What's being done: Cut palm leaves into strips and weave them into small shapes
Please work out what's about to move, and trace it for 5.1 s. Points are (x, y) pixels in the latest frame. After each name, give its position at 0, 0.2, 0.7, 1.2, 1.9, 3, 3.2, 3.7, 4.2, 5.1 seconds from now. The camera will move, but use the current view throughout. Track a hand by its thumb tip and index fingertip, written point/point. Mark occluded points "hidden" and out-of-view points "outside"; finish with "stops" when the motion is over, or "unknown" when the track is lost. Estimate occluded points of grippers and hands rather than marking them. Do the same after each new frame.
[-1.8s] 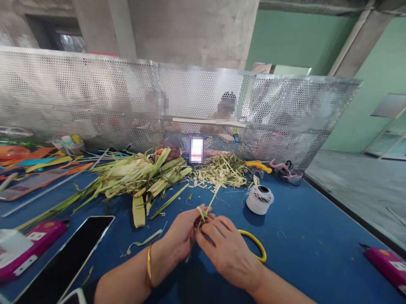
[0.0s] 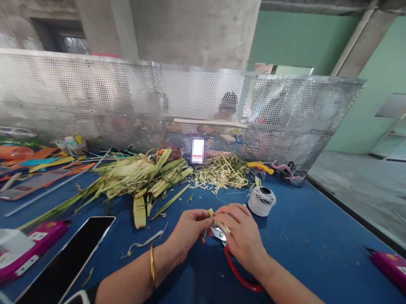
woven palm leaf strip piece: (211, 216) (215, 219) (215, 215) (207, 214) (208, 216) (213, 216) (213, 218) (214, 218) (215, 222) (224, 242)
left hand: (221, 221)/(218, 226) (224, 223)/(223, 232) (219, 219)/(219, 228) (212, 210)/(212, 218) (212, 215)/(206, 215) (215, 216)/(209, 215) (214, 219)/(214, 218) (214, 221)/(217, 224) (216, 225)/(219, 230) (225, 250)/(220, 258)
right hand: (221, 220)/(213, 223) (222, 214)/(219, 221) (223, 214)/(223, 211) (213, 226)/(213, 238) (222, 214)/(218, 216) (216, 220)/(218, 230) (216, 224)/(219, 235) (220, 226)/(221, 235) (221, 224)/(221, 234) (223, 209)/(225, 218)

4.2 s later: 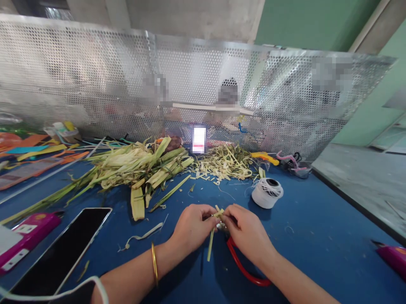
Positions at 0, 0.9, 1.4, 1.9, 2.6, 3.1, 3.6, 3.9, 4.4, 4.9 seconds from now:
woven palm leaf strip piece: (218, 215) (229, 237) (226, 236) (216, 213) (214, 211) (209, 211) (208, 208) (208, 206) (219, 220) (220, 224)
left hand: (220, 218)/(222, 223) (230, 247)/(225, 255) (235, 246)/(224, 255) (225, 213)/(218, 224) (224, 216)/(219, 223) (220, 207)/(215, 216) (214, 199)/(214, 209) (214, 203)/(213, 206) (230, 218)/(225, 227) (227, 216)/(226, 230)
right hand: (224, 217)/(225, 227) (227, 202)/(230, 212) (224, 204)/(225, 213) (225, 209)/(227, 220) (210, 234)/(204, 230) (209, 252)/(204, 250) (218, 216)/(221, 224) (217, 217)/(221, 228) (221, 207)/(224, 215) (237, 194)/(237, 191)

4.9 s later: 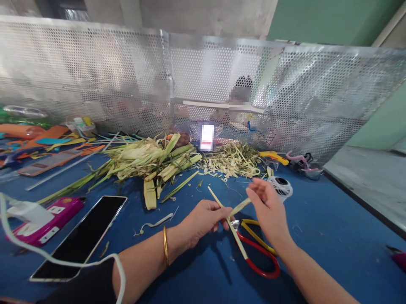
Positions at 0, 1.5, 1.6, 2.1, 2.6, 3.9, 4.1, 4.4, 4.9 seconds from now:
woven palm leaf strip piece: (228, 216) (220, 199) (220, 195) (223, 202) (221, 198) (226, 213) (227, 212) (231, 222) (226, 209)
left hand: (236, 209)/(234, 222) (222, 192)/(224, 201) (222, 190)/(225, 198) (230, 201)/(227, 201) (225, 193)/(227, 198) (234, 208)/(231, 214) (232, 212)/(230, 216) (245, 232)/(242, 240) (231, 205)/(233, 217)
right hand: (246, 189)/(246, 187) (235, 207)/(236, 217) (239, 202)/(235, 204) (225, 226)/(215, 226) (232, 206)/(234, 218) (238, 195)/(236, 201) (247, 189)/(246, 195) (230, 206)/(228, 208) (233, 211)/(230, 217)

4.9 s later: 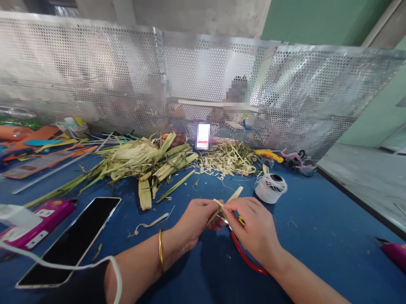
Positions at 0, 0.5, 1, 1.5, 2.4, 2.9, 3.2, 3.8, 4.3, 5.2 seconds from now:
woven palm leaf strip piece: (221, 207) (222, 202) (221, 202) (225, 204) (224, 208) (222, 204) (221, 200) (219, 199) (223, 201) (224, 205)
left hand: (226, 202)/(228, 215) (227, 203)/(228, 205) (229, 204)/(228, 203) (229, 203)/(231, 202) (227, 213)/(231, 216) (229, 208)/(230, 208) (224, 202)/(223, 200) (219, 200)/(217, 198) (227, 203)/(224, 203) (224, 208)/(224, 209)
right hand: (228, 208)/(226, 214) (228, 208)/(226, 215) (214, 223)/(209, 224) (228, 200)/(229, 205) (232, 200)/(229, 205) (227, 204)/(230, 212) (226, 207)/(227, 210) (222, 210)/(222, 207) (232, 198)/(225, 200) (226, 206)/(230, 217)

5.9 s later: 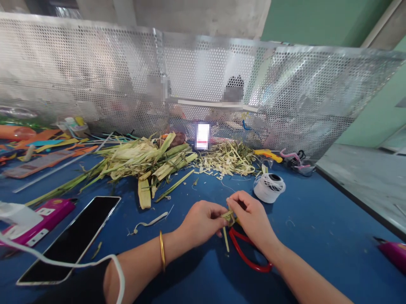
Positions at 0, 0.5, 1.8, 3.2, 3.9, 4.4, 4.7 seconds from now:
woven palm leaf strip piece: (228, 217) (233, 222) (218, 201) (215, 197) (219, 208) (221, 213) (227, 222)
left hand: (228, 222)/(232, 227) (242, 232)/(231, 238) (227, 206)/(221, 216) (220, 189)/(219, 200) (230, 201)/(224, 213) unknown
right hand: (229, 199)/(230, 208) (229, 196)/(229, 205) (221, 215)/(214, 214) (226, 200)/(226, 202) (225, 196)/(226, 205) (223, 204)/(221, 207) (226, 201)/(229, 211)

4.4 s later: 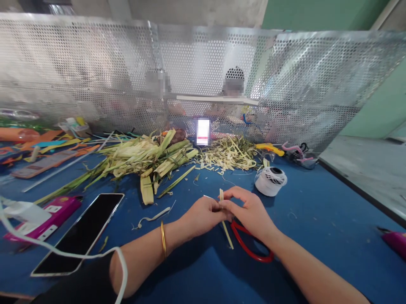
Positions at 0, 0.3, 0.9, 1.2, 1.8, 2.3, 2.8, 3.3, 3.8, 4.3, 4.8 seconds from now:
woven palm leaf strip piece: (222, 207) (228, 215) (224, 207) (219, 197) (217, 192) (216, 193) (216, 194) (221, 201) (228, 217) (219, 197) (223, 188)
right hand: (224, 199)/(222, 201) (226, 195)/(230, 205) (227, 191)/(230, 201) (235, 188)/(232, 184) (223, 214)/(212, 209) (225, 201)/(232, 215) (225, 203)/(232, 218) (228, 190)/(231, 201) (224, 200)/(225, 205) (236, 186)/(232, 188) (237, 190)/(230, 192)

